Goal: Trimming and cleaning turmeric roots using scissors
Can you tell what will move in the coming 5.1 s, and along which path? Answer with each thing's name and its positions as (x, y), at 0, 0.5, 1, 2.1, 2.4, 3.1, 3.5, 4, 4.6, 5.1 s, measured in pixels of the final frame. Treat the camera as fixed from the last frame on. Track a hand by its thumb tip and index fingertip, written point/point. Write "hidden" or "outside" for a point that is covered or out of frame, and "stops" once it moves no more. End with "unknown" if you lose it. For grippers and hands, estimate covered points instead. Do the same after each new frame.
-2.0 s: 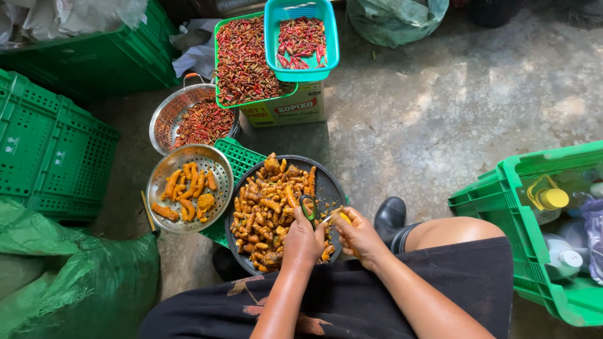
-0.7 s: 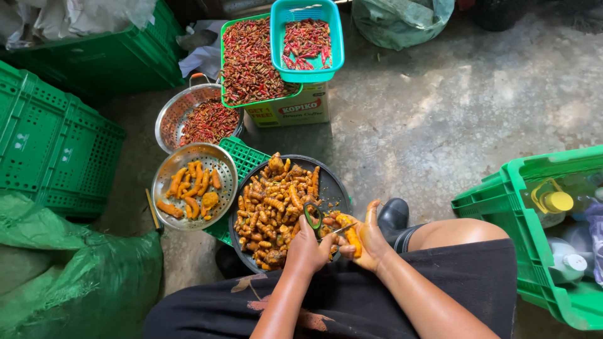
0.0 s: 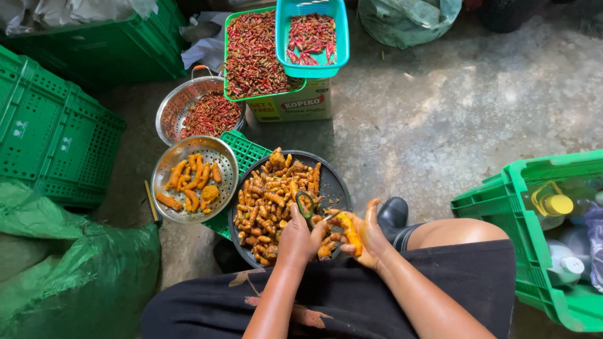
green-handled scissors: (310, 218) (308, 228) (319, 224) (315, 223) (313, 220) (316, 233) (322, 227) (314, 225) (304, 218) (308, 218)
left hand: (321, 222)/(304, 213) (325, 233)/(305, 222) (332, 230)/(315, 218) (326, 229)/(311, 217) (321, 224)/(306, 215) (326, 238)/(312, 228) (331, 230)/(317, 219) (324, 232)/(309, 221) (311, 221)/(297, 212) (319, 223)/(304, 214)
right hand: (379, 199)/(332, 214) (379, 196)/(333, 211) (371, 198)/(333, 211) (373, 198)/(335, 211) (373, 198)/(336, 213) (369, 200)/(332, 210) (367, 206)/(338, 213) (359, 201)/(333, 215) stops

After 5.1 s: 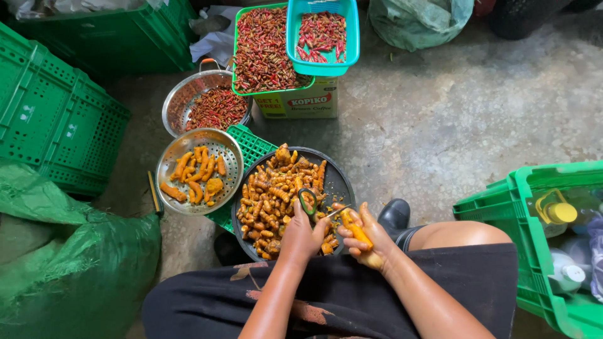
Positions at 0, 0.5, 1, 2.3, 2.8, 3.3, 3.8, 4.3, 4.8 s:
green-handled scissors: (313, 215) (323, 221) (308, 213) (325, 226) (333, 241) (319, 230) (330, 233) (323, 232) (320, 229)
left hand: (324, 219)/(309, 210) (331, 226)/(318, 216) (321, 217)/(305, 209) (332, 231)/(324, 216) (332, 232)/(338, 233) (327, 231)/(323, 227) (328, 237)/(329, 232) (331, 233)/(329, 231) (325, 230)/(324, 223)
right hand: (364, 201)/(335, 206) (368, 199)/(337, 210) (365, 204)/(340, 216) (374, 198)/(339, 208) (376, 198)/(348, 212) (375, 201)/(350, 201) (334, 227)/(344, 204) (346, 223)/(330, 213) (341, 235)/(335, 225)

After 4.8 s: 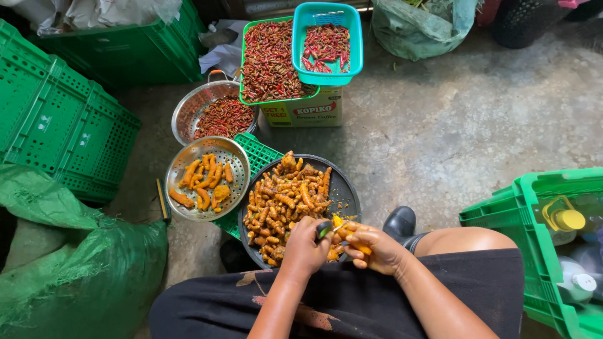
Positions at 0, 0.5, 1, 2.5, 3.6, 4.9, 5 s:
green-handled scissors: (325, 233) (329, 243) (325, 236) (323, 230) (286, 248) (268, 249) (268, 246)
long yellow-orange turmeric root: (350, 235) (349, 241) (351, 224) (365, 227) (240, 170) stops
left hand: (330, 234)/(329, 227) (324, 243)/(339, 224) (336, 236)/(332, 234) (324, 242)/(323, 218) (283, 256)/(288, 244) (270, 249)/(273, 242) (269, 248)/(272, 243)
right hand: (345, 239)/(340, 229) (349, 248)/(341, 239) (340, 234)/(337, 212) (358, 237)/(360, 217) (247, 177)/(249, 164) (323, 236)/(324, 226) (326, 231)/(328, 225)

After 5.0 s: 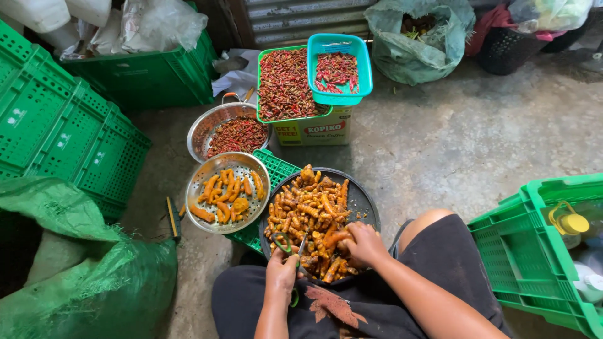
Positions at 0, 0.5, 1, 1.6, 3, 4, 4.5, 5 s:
green-handled scissors: (295, 254) (334, 241) (341, 231) (333, 223) (338, 225) (349, 230) (351, 223) (346, 228)
thick orange-brown turmeric root: (337, 237) (382, 234) (372, 226) (366, 234) (369, 236) (376, 231) (379, 227) (377, 232)
left hand: (296, 255)/(298, 251) (352, 241)/(348, 240) (352, 240)/(337, 222) (346, 231)/(327, 214) (349, 228)/(329, 217) (359, 237)/(341, 220) (363, 228)/(349, 218) (358, 232)/(340, 222)
right hand: (347, 240)/(348, 235) (383, 229)/(369, 227) (362, 237)/(360, 217) (368, 250)/(365, 223) (374, 251)/(362, 228) (377, 245)/(376, 229) (383, 235)/(383, 233) (374, 238)/(375, 234)

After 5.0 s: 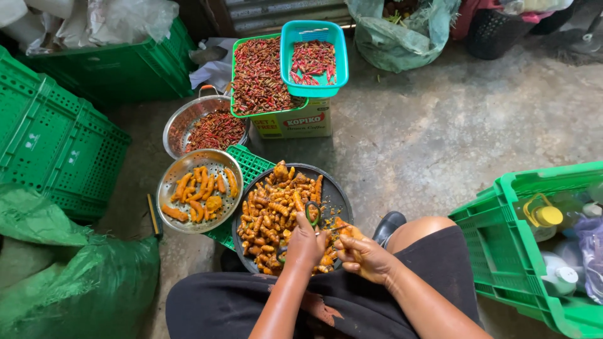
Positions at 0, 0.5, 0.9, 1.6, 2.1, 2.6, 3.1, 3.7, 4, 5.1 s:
green-handled scissors: (315, 226) (307, 220) (318, 230) (300, 219) (300, 220) (310, 221) (306, 221) (307, 230) (310, 220) (305, 222)
left hand: (326, 230)/(309, 220) (321, 222)/(306, 217) (333, 233)/(316, 224) (313, 221)/(295, 215) (314, 222)/(296, 217) (323, 223)/(308, 216) (318, 227)/(301, 216) (324, 232)/(308, 222) (322, 228)/(307, 216) (318, 229)/(302, 219)
right hand: (340, 237)/(342, 232) (333, 247)/(338, 227) (334, 246)/(341, 226) (337, 244)/(334, 224) (341, 242)/(338, 217) (340, 239)/(338, 222) (334, 246)/(337, 225) (335, 240)/(337, 220) (338, 246)/(334, 228) (344, 249)/(339, 227)

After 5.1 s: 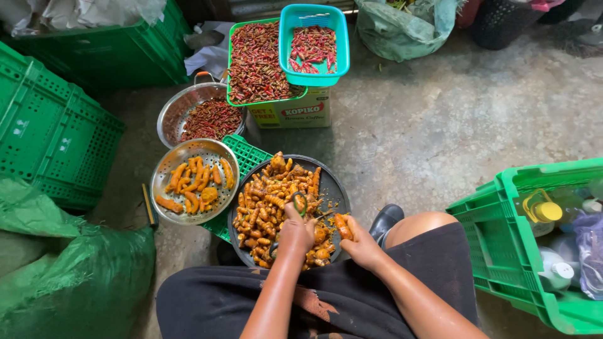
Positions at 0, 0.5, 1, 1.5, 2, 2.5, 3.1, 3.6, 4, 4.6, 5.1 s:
right hand: (342, 241)/(338, 219) (342, 241)/(337, 210) (347, 242)/(339, 218) (346, 244)/(337, 217) (347, 243)/(334, 214) (343, 239)/(335, 211) (336, 240)/(331, 220) (332, 242)/(328, 219) (334, 245)/(333, 216) (331, 244)/(332, 218) (337, 230)/(335, 219)

